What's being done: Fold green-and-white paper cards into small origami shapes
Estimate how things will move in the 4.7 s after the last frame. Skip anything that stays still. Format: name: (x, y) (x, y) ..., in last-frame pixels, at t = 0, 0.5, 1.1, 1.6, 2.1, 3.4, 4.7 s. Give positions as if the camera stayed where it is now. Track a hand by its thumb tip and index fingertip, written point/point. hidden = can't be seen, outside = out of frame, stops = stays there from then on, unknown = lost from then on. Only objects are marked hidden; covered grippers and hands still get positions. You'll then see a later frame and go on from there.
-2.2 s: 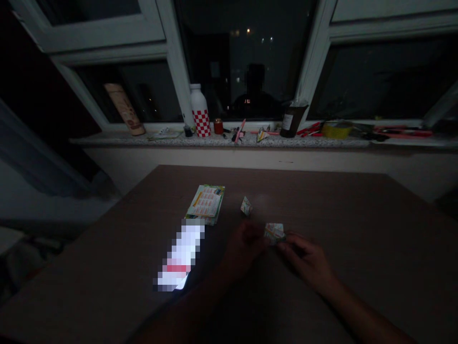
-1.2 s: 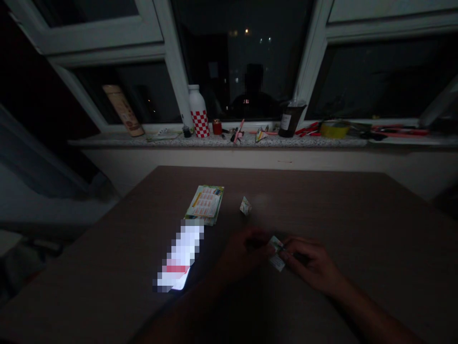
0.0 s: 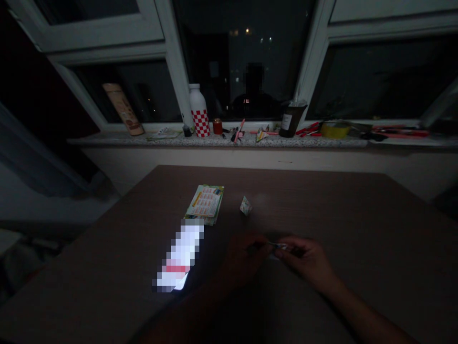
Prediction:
right hand: (276, 252)/(275, 247) (275, 250)/(274, 253) (281, 244)/(280, 248) (284, 245)/(287, 259) (286, 241)/(287, 256) (282, 248)/(279, 253) (282, 247)/(278, 250)

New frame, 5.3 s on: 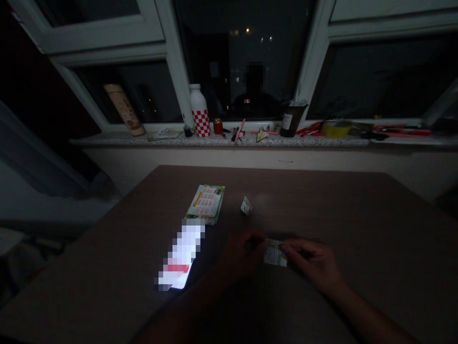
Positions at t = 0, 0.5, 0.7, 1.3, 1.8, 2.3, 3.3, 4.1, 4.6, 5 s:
small green-and-white folded paper: (276, 252) (274, 251) (274, 252) (280, 251) (284, 259) (270, 245) (273, 249) (279, 261) (266, 240) (273, 241)
left hand: (265, 243)/(266, 243) (263, 244)/(264, 246) (263, 244)/(266, 245) (268, 249)/(268, 250) (275, 258)/(276, 261) (258, 236)/(257, 238) (268, 242)/(268, 245) (274, 255)/(276, 259) (257, 233)/(258, 235) (266, 241)/(263, 245)
right hand: (282, 248)/(277, 250) (283, 251)/(277, 249) (283, 249)/(277, 247) (278, 250)/(275, 249) (282, 259)/(285, 264) (294, 243)/(293, 245) (283, 248)/(283, 252) (283, 254)/(283, 258) (285, 246)/(287, 249) (277, 242)/(277, 243)

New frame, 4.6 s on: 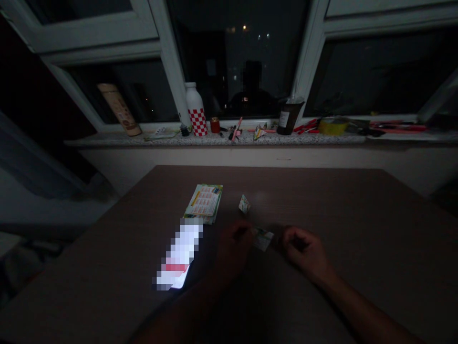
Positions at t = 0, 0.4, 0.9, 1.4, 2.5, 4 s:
small green-and-white folded paper: (263, 239) (270, 239) (269, 246) (267, 244) (275, 258) (272, 237)
left hand: (254, 232)/(255, 234) (263, 239)/(260, 243) (268, 241)/(267, 251) (266, 238)/(265, 249) (274, 250)/(276, 254) (266, 240)/(268, 241)
right hand: (282, 244)/(284, 247) (274, 240)/(274, 241) (272, 245)/(269, 240) (274, 242)/(271, 242) (275, 247)/(279, 252) (282, 232)/(279, 233)

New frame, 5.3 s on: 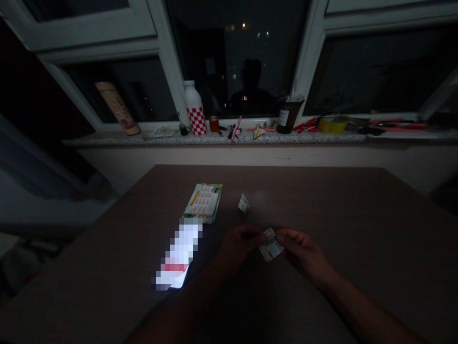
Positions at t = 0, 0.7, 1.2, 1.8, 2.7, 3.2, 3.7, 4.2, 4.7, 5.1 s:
small green-and-white folded paper: (270, 245) (276, 259) (276, 254) (263, 233) (275, 244) (272, 237) (272, 238) (272, 239) (273, 241) (273, 243)
left hand: (268, 238)/(265, 238) (272, 249)/(269, 248) (275, 244)/(275, 247) (261, 229)/(257, 230) (263, 245)/(268, 239) (261, 241)/(262, 237) (263, 239)/(262, 237) (263, 238)/(263, 240) (265, 237)/(262, 242) (266, 240)/(261, 236)
right hand: (278, 237)/(273, 241) (279, 243)/(277, 246) (276, 239)/(281, 245) (273, 236)/(274, 240) (279, 236)/(278, 233) (282, 245)/(277, 236) (282, 239)/(278, 243) (280, 239)/(277, 240) (279, 237)/(281, 245) (278, 239)/(288, 249)

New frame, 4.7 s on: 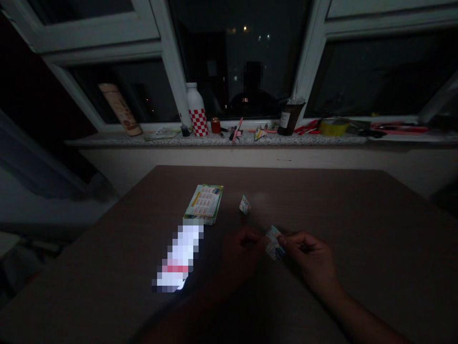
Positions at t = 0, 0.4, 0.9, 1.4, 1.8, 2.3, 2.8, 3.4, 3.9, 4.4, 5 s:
small green-and-white folded paper: (274, 243) (274, 245) (273, 246) (270, 245) (269, 246) (269, 243) (271, 245) (270, 256) (273, 248) (268, 238) (272, 234)
left hand: (266, 239)/(263, 244) (267, 242)/(262, 238) (270, 240)/(269, 237) (267, 238)/(266, 234) (269, 241)/(266, 234) (271, 247)/(264, 234) (266, 248)/(264, 234) (267, 249)/(258, 243) (263, 254)/(268, 236) (258, 244)/(263, 237) (265, 241)/(266, 242)
right hand: (280, 239)/(283, 246) (280, 241)/(289, 251) (275, 245)/(280, 237) (278, 243)/(279, 234) (276, 244)/(280, 227) (276, 243)/(281, 232) (277, 243)/(282, 229) (280, 243)/(272, 232) (280, 242)/(272, 233) (281, 247)/(276, 242) (283, 239)/(283, 244)

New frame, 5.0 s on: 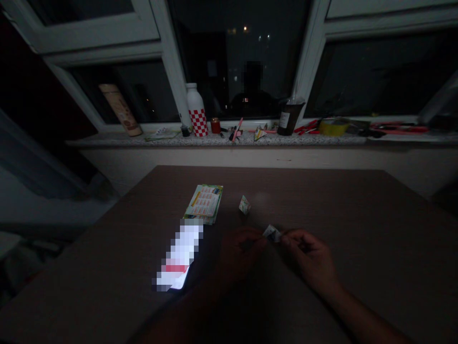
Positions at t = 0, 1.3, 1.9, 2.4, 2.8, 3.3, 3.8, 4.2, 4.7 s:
small green-and-white folded paper: (272, 234) (274, 251) (274, 243) (272, 245) (272, 246) (269, 249) (271, 240) (273, 235) (275, 233)
right hand: (282, 238)/(283, 243) (278, 251)/(271, 241) (276, 250)/(274, 251) (272, 252)/(271, 256) (271, 254)/(268, 259) (267, 258)/(271, 267) (272, 246)/(270, 250) (275, 243)/(274, 248) (278, 239)/(276, 243)

